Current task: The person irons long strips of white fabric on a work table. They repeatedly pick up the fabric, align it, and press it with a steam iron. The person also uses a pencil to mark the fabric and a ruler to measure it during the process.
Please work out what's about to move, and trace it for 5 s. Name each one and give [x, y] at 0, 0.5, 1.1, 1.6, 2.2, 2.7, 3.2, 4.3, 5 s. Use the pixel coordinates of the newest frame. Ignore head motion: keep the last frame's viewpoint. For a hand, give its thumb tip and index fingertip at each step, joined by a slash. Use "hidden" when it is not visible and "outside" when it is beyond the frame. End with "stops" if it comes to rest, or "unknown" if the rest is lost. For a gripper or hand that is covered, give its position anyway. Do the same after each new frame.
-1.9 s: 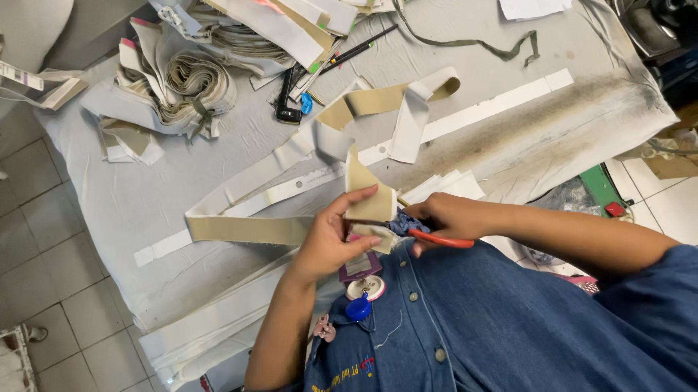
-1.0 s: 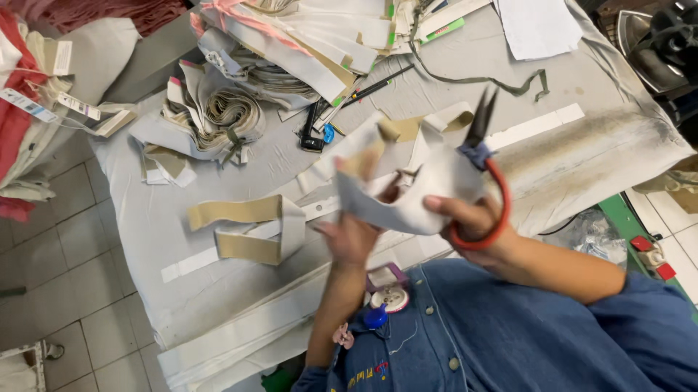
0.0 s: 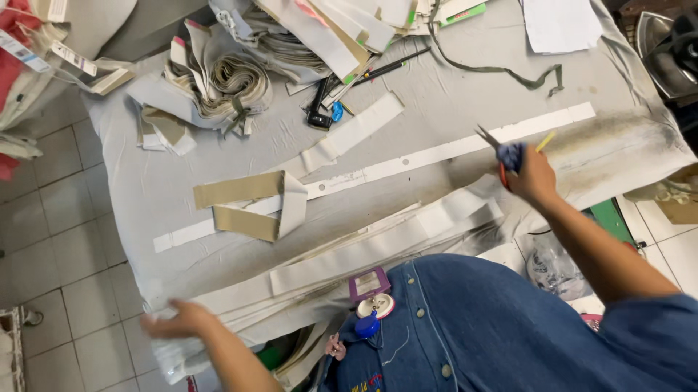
red-handled scissors: [507, 156] [478, 88] stops
yellow pencil: [543, 144] [428, 80] [345, 130] [466, 133] [404, 164] [404, 192] hidden [286, 181] [372, 117]
white and tan fabric strip: [287, 191] [294, 171] [235, 213] [248, 269] [300, 292] [289, 295] [275, 301] [209, 240] [254, 225]
long white ruler template with holes: [376, 171] [376, 171] [376, 171] [376, 171] [376, 171] [376, 171] [376, 171] [376, 171] [349, 137]
stack of white fabric strips: [322, 274] [322, 274] [322, 274] [322, 274] [322, 274] [306, 282] [285, 295] [217, 239] [264, 226]
left hand: [169, 302]/[145, 321] [221, 223]/[203, 232] [124, 260]/[112, 235] unknown
right hand: [494, 172]/[515, 160] [399, 114]/[416, 96] [344, 181]/[346, 179] [462, 175]/[466, 175] [403, 218]/[394, 183] [419, 250]/[405, 216] [419, 263]/[408, 240] [296, 201]/[298, 195] [328, 145]/[327, 140]

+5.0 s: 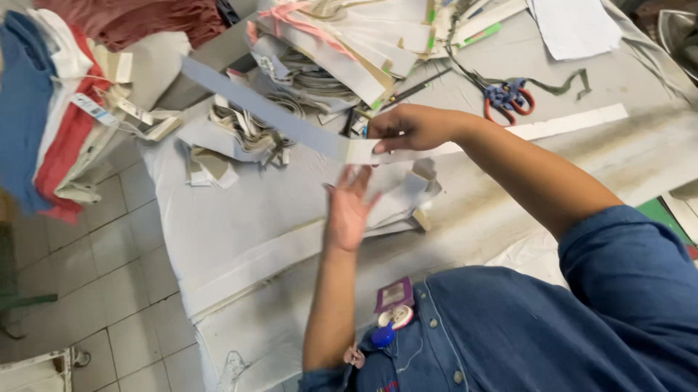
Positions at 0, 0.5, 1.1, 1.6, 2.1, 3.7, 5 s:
yellow pencil: [410, 131] [476, 74] [374, 198] [373, 170] [406, 142] [686, 96] hidden
white and tan fabric strip: [300, 245] [300, 245] [307, 242] [311, 217] [299, 227] [450, 221] [415, 238]
long white ruler template with holes: [393, 150] [344, 164] stops
stack of white fabric strips: [311, 245] [311, 245] [321, 240] [316, 215] stops
left hand: [331, 191]/[349, 171] [186, 215]/[179, 223] [356, 212]/[359, 228] [363, 188]/[370, 186] [392, 241]/[399, 234] [300, 293]/[299, 283] [225, 345]/[209, 347]
right hand: [378, 157]/[375, 153] [466, 131]/[465, 119] [389, 232]/[368, 211] [381, 188]/[369, 182] [407, 179]/[409, 175] [644, 136]/[648, 123] unknown

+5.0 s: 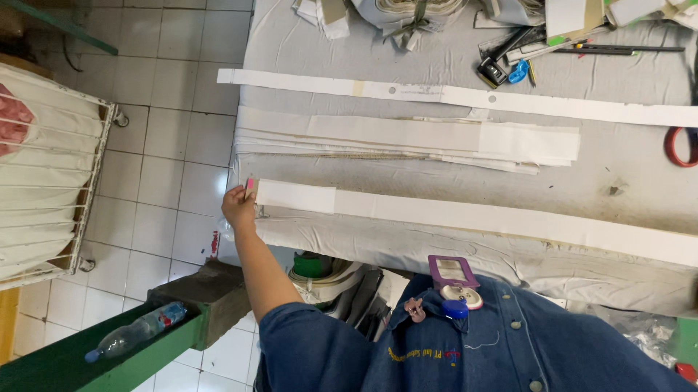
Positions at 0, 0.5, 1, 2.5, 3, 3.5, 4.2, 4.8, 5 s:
yellow pencil: hidden hidden hidden [672, 218] outside outside outside outside outside
white and tan fabric strip: [480, 217] [478, 215] [484, 214] [514, 235] stops
long white ruler template with holes: [469, 98] [469, 98] [469, 98] [531, 235] [543, 237] [587, 248] [576, 244] [608, 244] [601, 247]
left hand: [257, 199]/[243, 192] [254, 198]/[240, 191] [251, 196]/[225, 189] [306, 210]/[271, 216] [503, 258]/[495, 234] [507, 245]/[499, 235] [507, 249]/[494, 233] [533, 250]/[523, 237] [637, 259]/[639, 239]

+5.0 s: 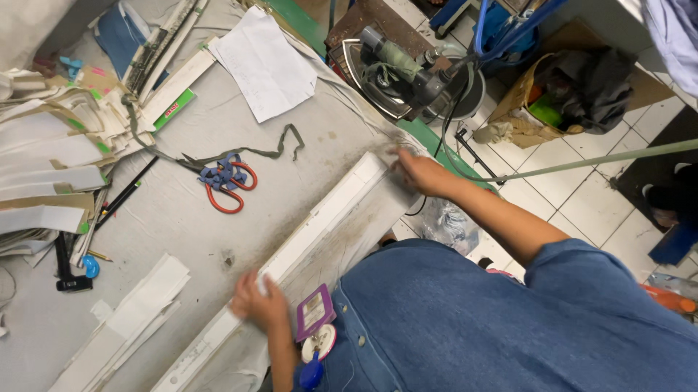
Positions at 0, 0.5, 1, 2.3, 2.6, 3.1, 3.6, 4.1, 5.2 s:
yellow pencil: [382, 141] [375, 152] [369, 164] hidden [386, 169] hidden hidden hidden hidden
white and tan fabric strip: [234, 320] [234, 320] [241, 323] [242, 321] [245, 317] [244, 319] [245, 318] [252, 306] [258, 297]
steam iron: [398, 76] [398, 76] [398, 76] [405, 165] [385, 173] [351, 197] [345, 203] [382, 199] [300, 239]
left hand: [271, 285]/[257, 275] [375, 219]/[371, 219] [362, 191]/[360, 182] [358, 210]/[352, 197] [310, 246]/[304, 240] [309, 256]/[305, 248] [306, 260]/[302, 253] [253, 308]/[229, 312] [260, 295]/[262, 298]
right hand: [401, 181]/[389, 169] [377, 204]/[378, 202] [367, 169]/[367, 165] [385, 170]/[393, 153] [371, 193]/[376, 172] [340, 221]/[341, 198] [326, 230]/[328, 207] [351, 220]/[354, 199] [280, 276]/[277, 253]

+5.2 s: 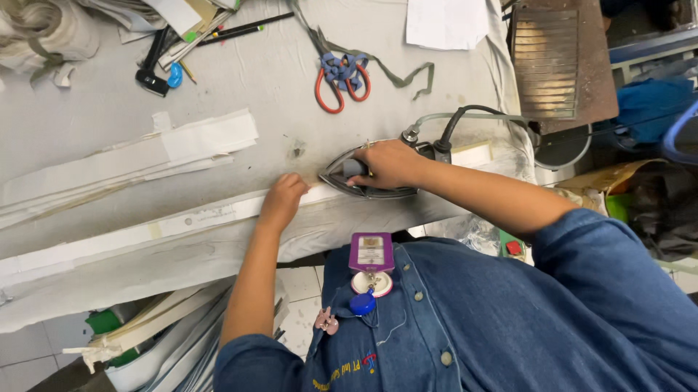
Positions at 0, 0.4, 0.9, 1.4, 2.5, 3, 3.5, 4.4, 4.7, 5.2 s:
yellow pencil: hidden hidden hidden hidden [168, 203] [132, 228] [49, 247] hidden hidden [27, 258]
white and tan fabric strip: [311, 199] [227, 224] [230, 222] [230, 222] [258, 211] [234, 218] [199, 231] [248, 216] stops
steam iron: [376, 174] [312, 197] [317, 188] [317, 188] [192, 219] [145, 232] [71, 252] outside outside [35, 278]
left hand: [307, 200]/[307, 203] [216, 220]/[215, 223] [155, 247]/[158, 240] [232, 219]/[204, 191] [153, 239]/[152, 245] [124, 258]/[118, 242] [53, 269]/[53, 270] outside outside [5, 299]/outside
right hand: [355, 192]/[360, 171] [274, 223]/[282, 196] [503, 178]/[519, 176] [369, 202]/[379, 196] [158, 247]/[167, 222] [115, 256]/[130, 231] [37, 277]/[52, 252] outside outside [4, 293]/[37, 266]

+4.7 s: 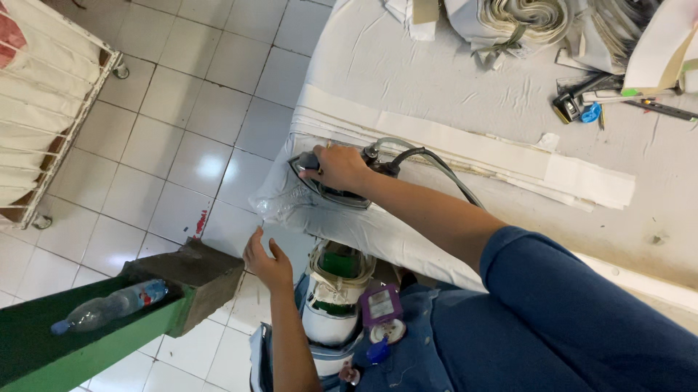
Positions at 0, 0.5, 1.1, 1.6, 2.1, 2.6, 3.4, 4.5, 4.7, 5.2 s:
yellow pencil: hidden [423, 196] hidden hidden hidden outside [576, 266] [357, 204] [345, 194] hidden
white and tan fabric strip: [605, 271] [605, 271] [605, 271] [605, 271] [605, 271] [605, 271] [605, 271] [531, 240] [524, 230] [528, 231]
steam iron: [336, 177] [423, 217] [435, 220] outside outside outside hidden hidden hidden hidden
left hand: [268, 245]/[259, 231] [307, 199]/[313, 180] [343, 248]/[323, 236] [475, 237]/[464, 222] unknown
right hand: [306, 182]/[321, 165] [393, 214]/[410, 203] [406, 225]/[418, 220] outside outside outside [560, 271]/[557, 265] [349, 205]/[346, 199] [338, 198]/[334, 192] [320, 201]/[324, 191]

